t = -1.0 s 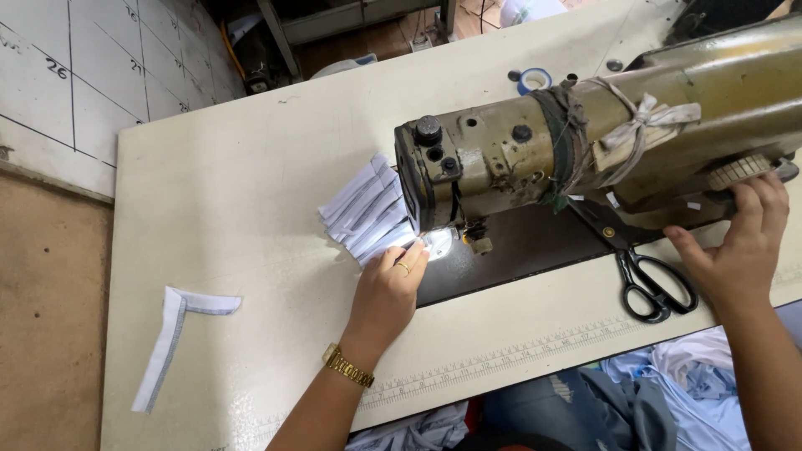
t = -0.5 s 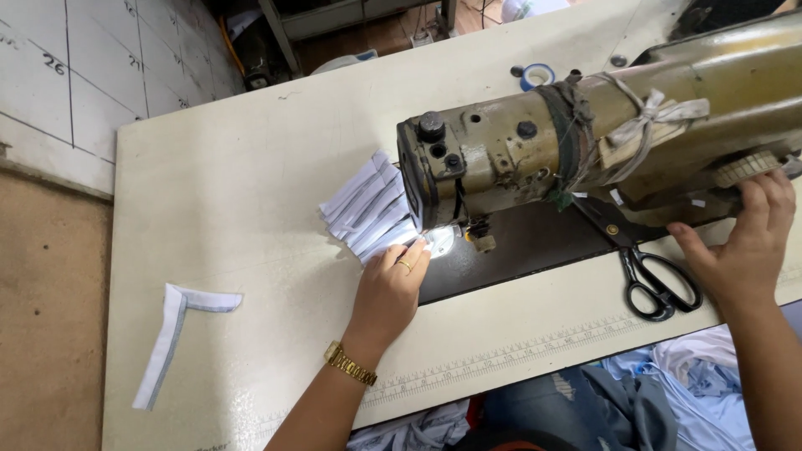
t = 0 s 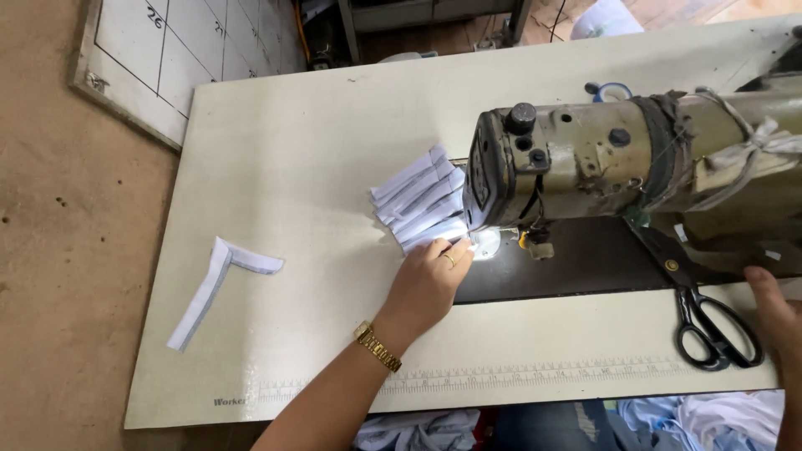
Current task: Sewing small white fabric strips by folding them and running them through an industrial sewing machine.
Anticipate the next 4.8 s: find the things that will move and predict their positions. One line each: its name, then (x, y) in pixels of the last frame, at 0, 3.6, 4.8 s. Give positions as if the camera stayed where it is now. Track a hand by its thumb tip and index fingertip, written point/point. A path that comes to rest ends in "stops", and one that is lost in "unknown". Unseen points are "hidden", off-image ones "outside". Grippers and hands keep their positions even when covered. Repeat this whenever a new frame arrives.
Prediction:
white fabric strip: (213, 278) (224, 262) (529, 367)
left hand: (443, 259)/(464, 254) (220, 268)/(222, 270) (522, 371)/(528, 371)
right hand: (755, 269)/(762, 275) (705, 332)/(684, 317) (553, 315)/(525, 296)

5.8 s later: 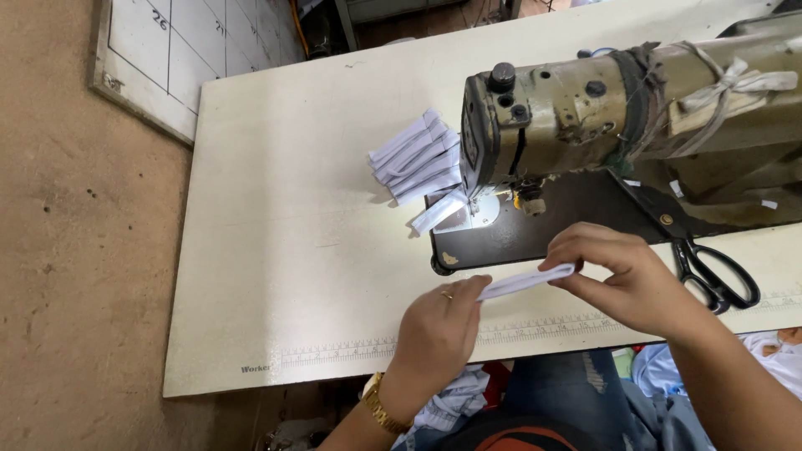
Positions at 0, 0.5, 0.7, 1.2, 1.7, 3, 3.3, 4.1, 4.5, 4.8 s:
white fabric strip: (523, 282) (498, 297) (498, 297) (501, 299) (504, 300) (508, 318) (525, 328) (530, 382) (526, 379) (517, 354)
left hand: (477, 298)/(486, 276) (454, 303)/(444, 276) (460, 303)/(454, 292) (453, 303)/(456, 302) (456, 297)/(450, 303) (466, 319)/(466, 320) (473, 348)/(477, 333) (525, 376)/(515, 374) (524, 371)/(518, 372) (510, 356)/(509, 350)
right hand: (550, 279)/(541, 274) (553, 289)/(549, 269) (541, 297)/(541, 283) (545, 293)/(543, 289) (551, 294)/(547, 293) (549, 306)/(544, 307) (569, 308)/(565, 299) (536, 385)/(522, 368) (537, 377)/(526, 366) (539, 340)/(535, 335)

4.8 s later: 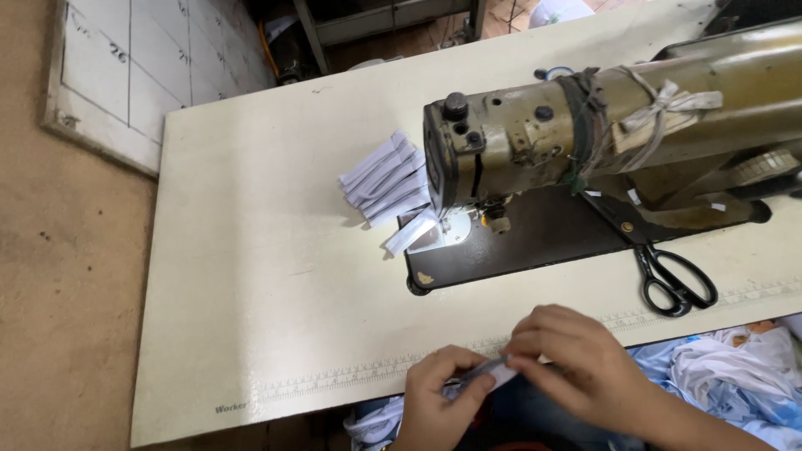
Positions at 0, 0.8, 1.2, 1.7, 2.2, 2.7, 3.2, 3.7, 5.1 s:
white fabric strip: (494, 373) (441, 253) (442, 254) (439, 252) (450, 236) stops
left hand: (488, 375)/(487, 368) (419, 254)/(410, 284) (431, 271)/(420, 280) (410, 261)/(395, 258) (431, 260)/(450, 252) (434, 252)/(445, 248) (438, 249)/(445, 247) (433, 249)/(444, 241) (446, 244)/(442, 245)
right hand: (512, 360)/(509, 354) (462, 224)/(475, 229) (465, 224)/(477, 226) (466, 227)/(480, 228) (472, 224)/(474, 217) (466, 226)/(467, 213) (462, 225)/(465, 215) (460, 220)/(464, 214) (457, 227)/(465, 215)

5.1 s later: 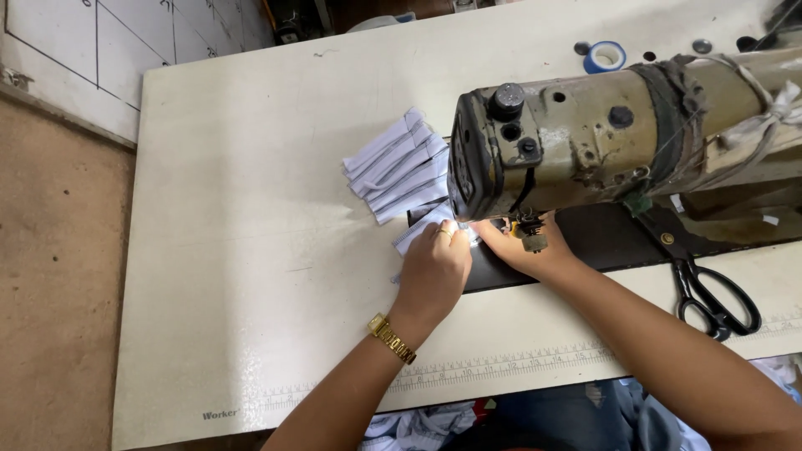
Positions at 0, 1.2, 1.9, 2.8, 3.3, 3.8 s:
white fabric strip: (466, 234) (458, 231) (454, 226) (449, 221) (444, 223) (421, 226)
left hand: (463, 243)/(459, 245) (452, 244)/(459, 239) (446, 244)/(459, 235) (441, 248)/(461, 227) (442, 245)/(465, 218) (439, 244)/(460, 219)

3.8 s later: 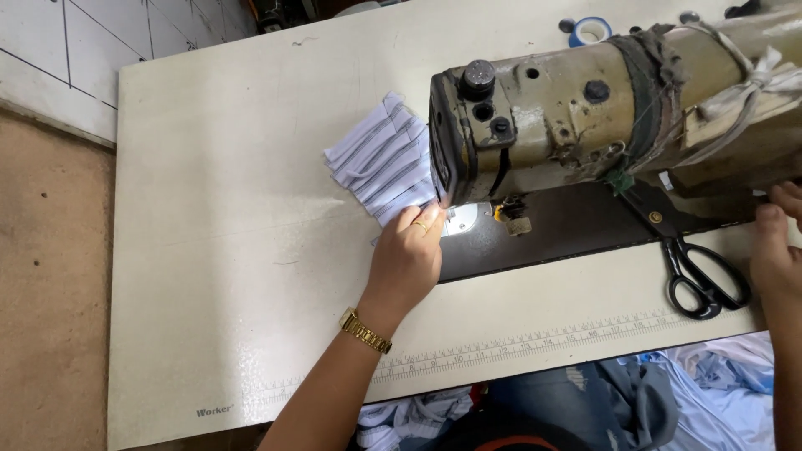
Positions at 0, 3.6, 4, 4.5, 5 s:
white fabric strip: (403, 215) (353, 249) (359, 269) (354, 281) (369, 317)
chain of sewn white fabric strips: (382, 158) (303, 185) (306, 200) (306, 218) (310, 218)
black scissors: (673, 244) (674, 242) (613, 280) (436, 388) (452, 378)
left hand: (423, 233)/(443, 207) (360, 252)/(339, 259) (363, 278)/(342, 285) (352, 283)/(349, 301) (358, 288)/(351, 287)
right hand: (772, 205)/(771, 187) (683, 277)/(695, 246) (645, 339)/(621, 312) (481, 401)/(464, 414) (491, 397)/(476, 405)

